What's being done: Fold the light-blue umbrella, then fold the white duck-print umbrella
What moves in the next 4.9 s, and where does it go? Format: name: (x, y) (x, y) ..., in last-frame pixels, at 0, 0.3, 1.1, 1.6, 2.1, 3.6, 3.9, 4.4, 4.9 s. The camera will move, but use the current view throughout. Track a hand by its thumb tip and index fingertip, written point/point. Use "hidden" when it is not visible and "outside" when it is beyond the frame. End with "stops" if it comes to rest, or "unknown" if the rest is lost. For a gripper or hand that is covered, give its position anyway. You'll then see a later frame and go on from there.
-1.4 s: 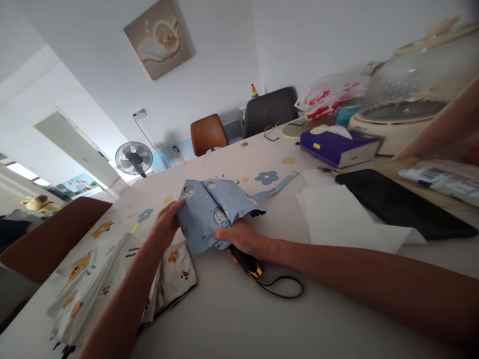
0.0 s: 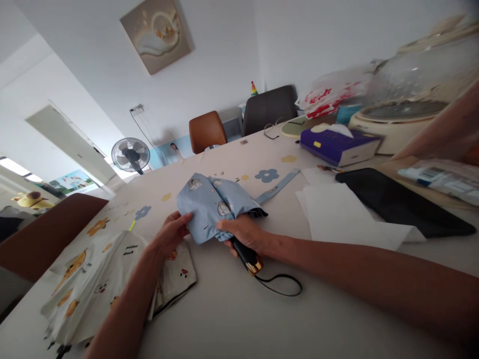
left hand: (193, 213)/(195, 212) (195, 216)/(199, 214) (191, 210)/(188, 205) (215, 209)/(213, 206) (200, 187)/(201, 188) (209, 194)/(216, 195) (206, 194)/(213, 194) stops
right hand: (217, 226)/(226, 233) (218, 223)/(225, 231) (219, 226)/(226, 232) (217, 230)/(220, 231) (216, 241)/(222, 243) (216, 233)/(222, 241) (215, 231)/(222, 241) (212, 231)/(209, 234) (208, 232)/(212, 235)

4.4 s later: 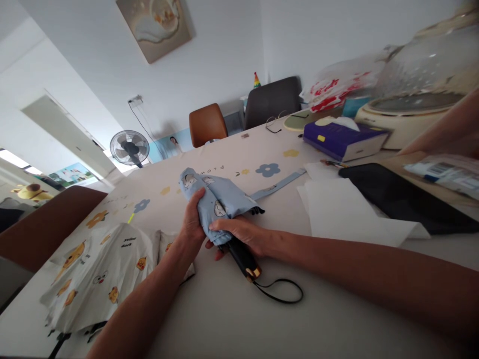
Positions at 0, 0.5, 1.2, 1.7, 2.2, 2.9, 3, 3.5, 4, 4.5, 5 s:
light-blue folding umbrella: (219, 210) (217, 210) (218, 212) (217, 212) (214, 212) (214, 212) (213, 213) (213, 214) (213, 215) (211, 215) (209, 214)
left hand: (205, 188)/(215, 192) (204, 190)/(212, 190) (202, 188)/(211, 188) (202, 188)/(212, 191) (201, 190)/(207, 189) (200, 190)/(204, 190) (200, 189)/(204, 190) (200, 189)/(206, 190) (202, 192)/(206, 192) (199, 192)/(203, 190) (198, 192)/(200, 191)
right hand: (211, 225)/(207, 228) (206, 226)/(210, 229) (211, 229)/(220, 238) (210, 230)/(221, 240) (209, 224)/(214, 231) (215, 233)/(225, 237) (214, 232)/(223, 235) (212, 230)/(221, 235) (209, 233)/(217, 238) (219, 201)/(231, 216) (225, 198)/(233, 212)

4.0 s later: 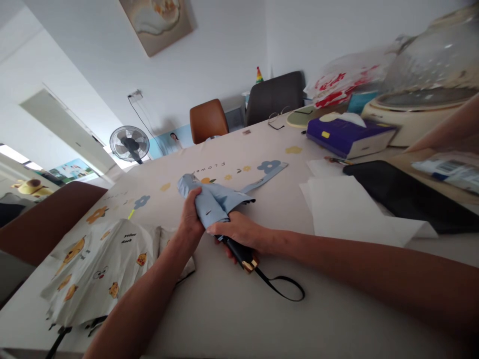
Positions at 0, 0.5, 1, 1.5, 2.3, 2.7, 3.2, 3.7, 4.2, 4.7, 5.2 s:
light-blue folding umbrella: (214, 211) (212, 212) (210, 211) (212, 212) (214, 212) (215, 214) (210, 215) (199, 211) (202, 209) (204, 209) (208, 210)
left hand: (203, 188)/(207, 188) (200, 188)/(204, 187) (199, 188)/(201, 187) (199, 188)/(203, 187) (203, 190)/(205, 191) (197, 184)/(200, 187) (186, 184)/(189, 183) (169, 176)/(173, 176) (169, 175)/(175, 175) (172, 177)/(180, 178) unknown
right hand: (210, 230)/(218, 235) (221, 197)/(233, 213) (227, 194)/(235, 209) (221, 203)/(226, 201) (216, 240)/(221, 223) (218, 241)/(222, 237) (210, 246)/(217, 243) (206, 239)/(208, 224) (207, 243)/(204, 234) (208, 247)/(214, 244) (208, 243)/(218, 242)

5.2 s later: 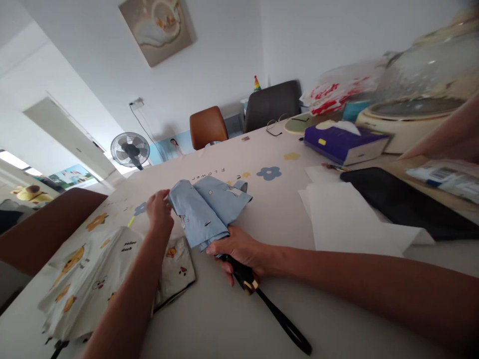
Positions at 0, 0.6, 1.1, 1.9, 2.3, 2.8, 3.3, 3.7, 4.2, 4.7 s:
light-blue folding umbrella: (209, 217) (209, 218) (207, 218) (215, 203) (222, 192) (220, 196) (219, 194) (219, 192) (220, 198) (220, 197)
right hand: (208, 251)/(219, 250) (212, 253)/(219, 253) (211, 249)/(217, 247) (218, 227)/(224, 227) (221, 219)/(226, 220) (220, 223)/(224, 223) (225, 220)/(230, 229) (223, 221)/(228, 225) (220, 224)/(227, 226) (221, 224)/(226, 228)

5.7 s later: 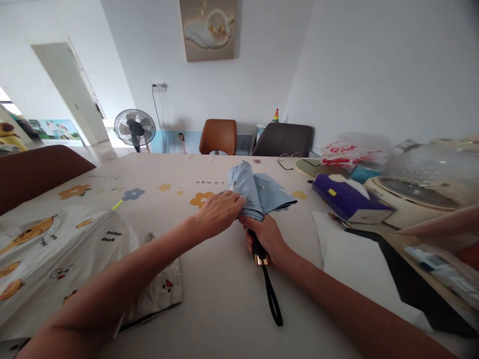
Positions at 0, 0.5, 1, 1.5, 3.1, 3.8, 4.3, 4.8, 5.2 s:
light-blue folding umbrella: (252, 200) (255, 198) (253, 199) (253, 201) (246, 178) (250, 177) (246, 180) (227, 191) (228, 204)
left hand: (235, 208)/(238, 209) (238, 193)/(233, 189) (242, 191)/(234, 203) (237, 200)/(238, 205) (232, 176)/(232, 182) (258, 173)/(260, 166) (246, 156)/(243, 160) (221, 176)/(233, 182) (216, 185)/(232, 193)
right hand: (239, 218)/(247, 226) (242, 218)/(247, 223) (241, 219)/(242, 222) (243, 213)/(248, 222) (244, 181)/(243, 195) (242, 186)/(245, 194) (243, 184)/(243, 197) (233, 192)/(228, 210) (231, 207)/(224, 230)

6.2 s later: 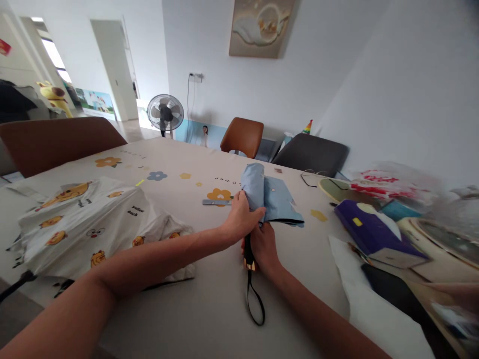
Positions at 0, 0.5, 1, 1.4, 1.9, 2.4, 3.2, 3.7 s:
light-blue folding umbrella: (259, 202) (244, 207) (243, 208) (247, 216) (254, 217) (258, 220) (261, 219) (253, 214)
left hand: (261, 208)/(251, 195) (247, 192)/(244, 192) (244, 190)/(243, 191) (247, 198)/(249, 204) (236, 204)/(239, 199) (290, 230)/(299, 221) (247, 190)/(256, 191) (225, 212)/(232, 210)
right hand: (249, 216)/(245, 233) (236, 220)/(237, 229) (242, 213)/(233, 218) (236, 221)/(231, 228) (246, 215)/(244, 225) (255, 213)/(248, 223) (245, 216)/(245, 223) (250, 213)/(250, 224)

